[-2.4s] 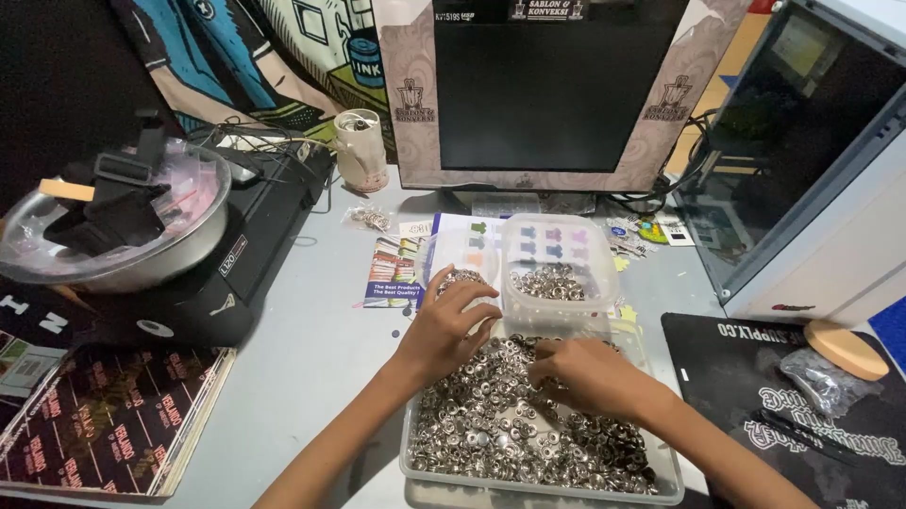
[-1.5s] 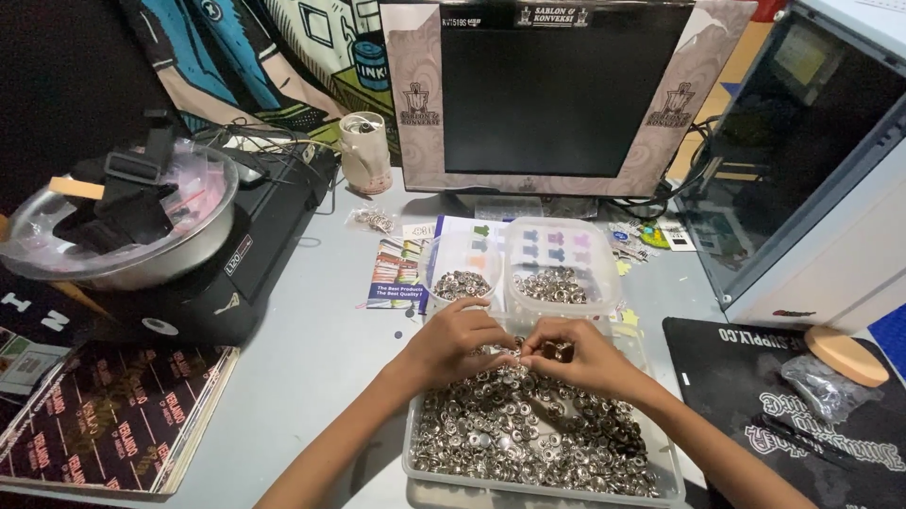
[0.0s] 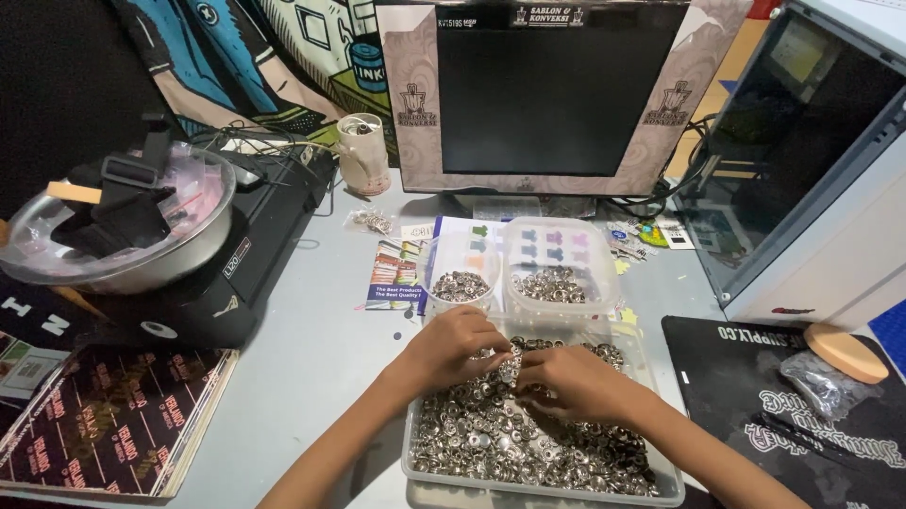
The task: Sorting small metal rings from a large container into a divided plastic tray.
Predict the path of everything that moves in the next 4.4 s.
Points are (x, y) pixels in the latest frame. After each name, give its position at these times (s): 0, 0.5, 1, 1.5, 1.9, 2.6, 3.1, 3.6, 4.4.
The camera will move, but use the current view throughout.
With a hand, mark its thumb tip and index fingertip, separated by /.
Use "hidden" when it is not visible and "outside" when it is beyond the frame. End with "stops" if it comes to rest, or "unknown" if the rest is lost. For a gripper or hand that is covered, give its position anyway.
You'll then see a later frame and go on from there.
left hand: (509, 356)/(506, 352) (507, 356)/(503, 354) (512, 366)/(506, 351) (513, 360)/(506, 353) (507, 340)/(508, 338) (476, 297)/(469, 261) (492, 320)/(500, 305) (519, 359)/(512, 341) (487, 314)/(489, 309)
right hand: (530, 403)/(522, 398) (530, 394)/(529, 392) (527, 372)/(524, 354) (526, 367)/(521, 341) (529, 351)/(526, 326) (528, 400)/(506, 381) (528, 397)/(522, 390) (525, 357)/(522, 352) (529, 385)/(517, 384)

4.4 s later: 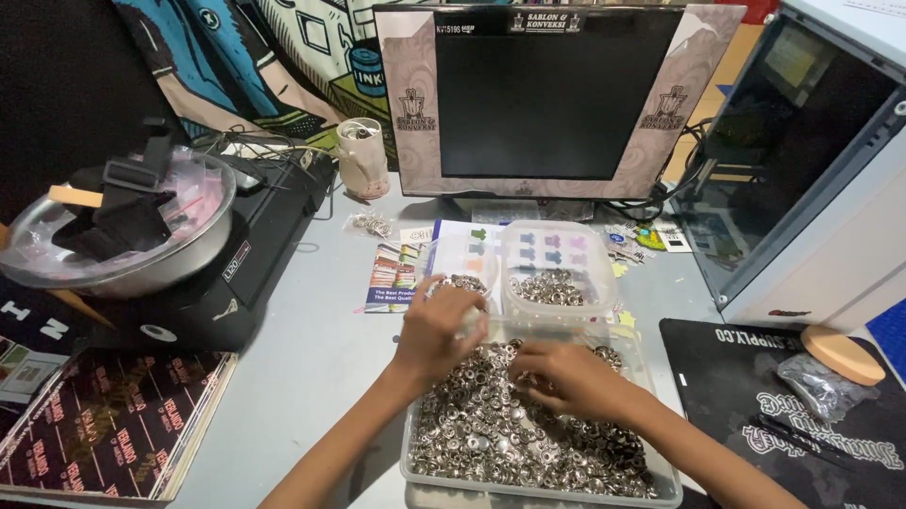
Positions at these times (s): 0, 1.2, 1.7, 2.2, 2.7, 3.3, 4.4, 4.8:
small metal ring: hidden hidden hidden hidden hidden hidden (515, 351) (547, 314)
left hand: (486, 316)/(487, 311) (482, 307)/(480, 289) (509, 365)/(519, 352) (508, 363)/(513, 349) (505, 355)/(505, 345) (498, 378)/(506, 369) (503, 358)/(509, 350) (492, 362)/(489, 358)
right hand: (528, 387)/(516, 386) (543, 472)/(527, 472) (555, 380)/(558, 382) (530, 359)/(524, 359) (528, 363)/(523, 360) (526, 404)/(510, 388) (530, 360)/(523, 352) (551, 326)/(540, 316)

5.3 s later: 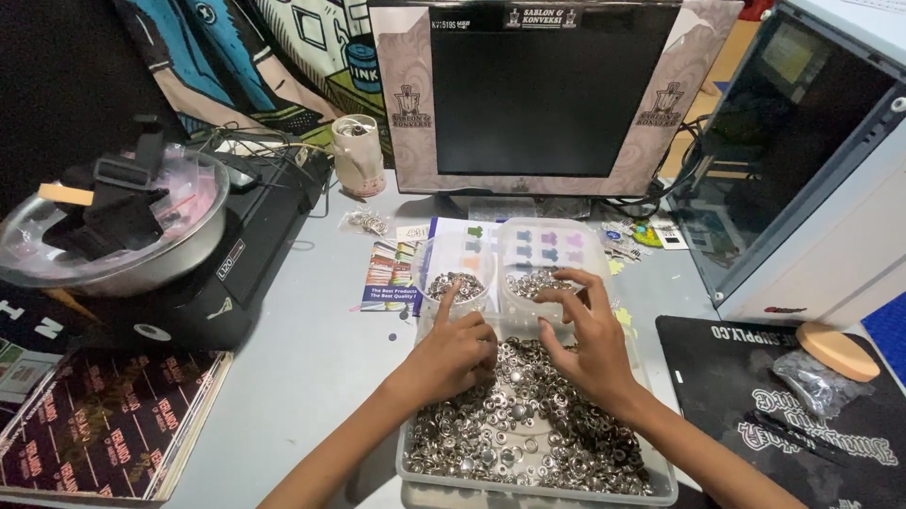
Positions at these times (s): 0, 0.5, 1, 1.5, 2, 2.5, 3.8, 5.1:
left hand: (482, 373)/(489, 363) (498, 344)/(497, 339) (500, 340)/(501, 335) (478, 365)/(481, 354) (500, 350)/(502, 340) (503, 348)/(503, 336) (491, 376)/(494, 354) (496, 397)/(497, 350)
right hand: (544, 324)/(536, 299) (527, 357)/(512, 345) (520, 357)/(508, 349) (544, 321)/(532, 301) (536, 331)/(523, 317) (516, 350)/(507, 338) (551, 377)/(524, 356) (516, 374)/(506, 352)

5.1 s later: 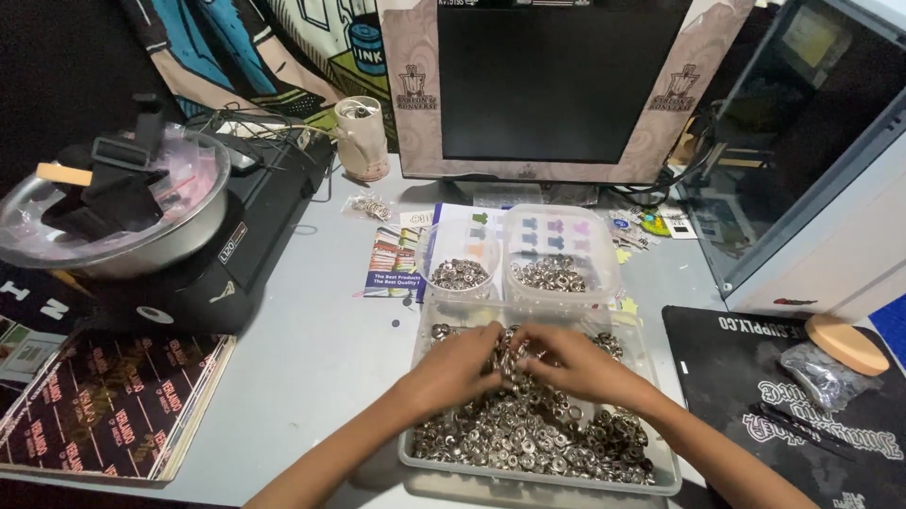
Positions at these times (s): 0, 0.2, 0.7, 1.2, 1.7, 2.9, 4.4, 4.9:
left hand: (499, 386)/(501, 339) (493, 354)/(501, 333) (493, 347)/(500, 338) (497, 346)/(503, 341) (498, 350)/(501, 338) (513, 330)/(509, 322) (510, 327)/(520, 310) (514, 328)/(518, 313)
right hand: (520, 363)/(510, 341) (531, 336)/(524, 326) (522, 355)/(517, 347) (523, 373)/(509, 356) (525, 376)/(510, 358) (525, 332)/(517, 323) (518, 350)/(519, 338) (534, 330)/(512, 317)

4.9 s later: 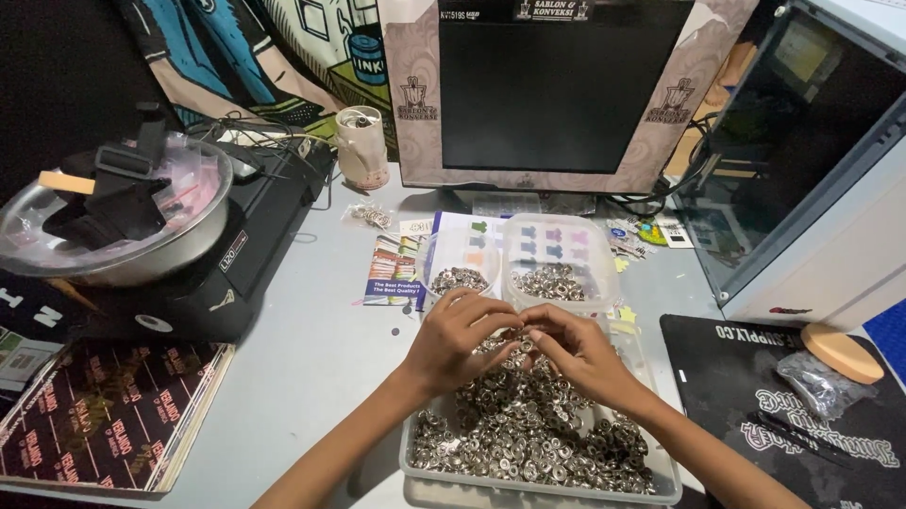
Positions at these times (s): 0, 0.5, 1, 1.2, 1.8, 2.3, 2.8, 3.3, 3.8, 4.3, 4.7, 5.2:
small metal ring: (521, 329) (516, 326) (463, 276) hidden hidden hidden hidden hidden hidden hidden hidden hidden
small metal ring: hidden hidden hidden hidden hidden hidden (518, 341) (517, 335) (534, 320) hidden hidden hidden
left hand: (516, 338)/(520, 322) (513, 328)/(513, 329) (458, 285)/(466, 277) (469, 286)/(470, 267) (503, 345)/(521, 328) (504, 349)/(509, 343) (515, 344)/(522, 330) (511, 341)/(516, 328) (503, 353)/(510, 342) (504, 379)/(514, 337) (511, 420)/(499, 361) (502, 458)/(488, 415)
right hand: (536, 339)/(514, 327) (530, 353)/(515, 319) (532, 379)/(506, 362) (533, 382)/(503, 363) (536, 377)/(513, 372) (533, 382)/(514, 368) (525, 350)/(519, 343) (525, 342)/(517, 333) (536, 327)/(529, 316) (536, 377)/(514, 338) (536, 404)/(525, 374) (526, 435)/(526, 415)

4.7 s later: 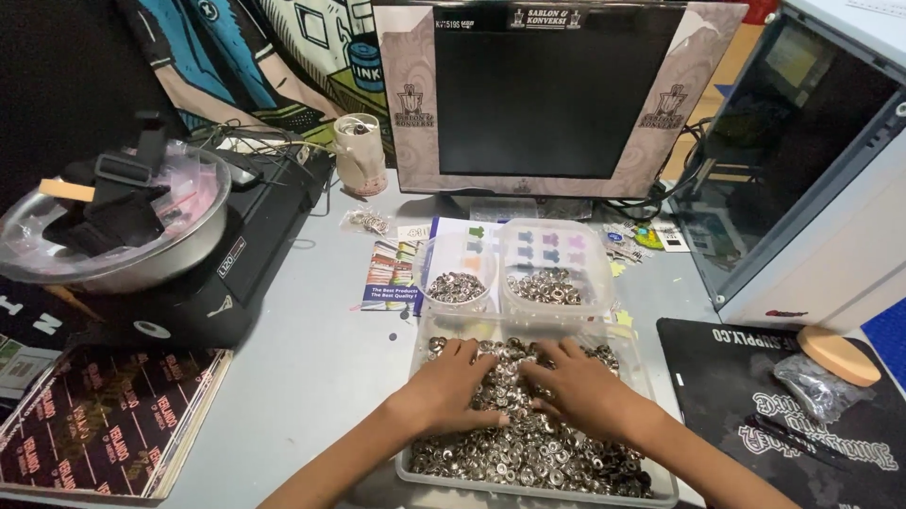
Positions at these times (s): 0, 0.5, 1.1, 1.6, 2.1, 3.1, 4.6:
small metal ring: hidden hidden hidden (512, 339) (516, 336) (526, 321) hidden
left hand: (507, 423)/(495, 364) (498, 461)/(484, 418) (500, 375)/(505, 340) (496, 347)/(509, 335) (512, 340)/(507, 334) (512, 357)/(511, 344) (511, 344)/(508, 332)
right hand: (533, 407)/(522, 377) (522, 438)/(522, 417) (518, 353)/(512, 345) (519, 344)/(512, 330) (523, 344)/(517, 330) (534, 330)/(532, 320) (524, 341)/(520, 333)

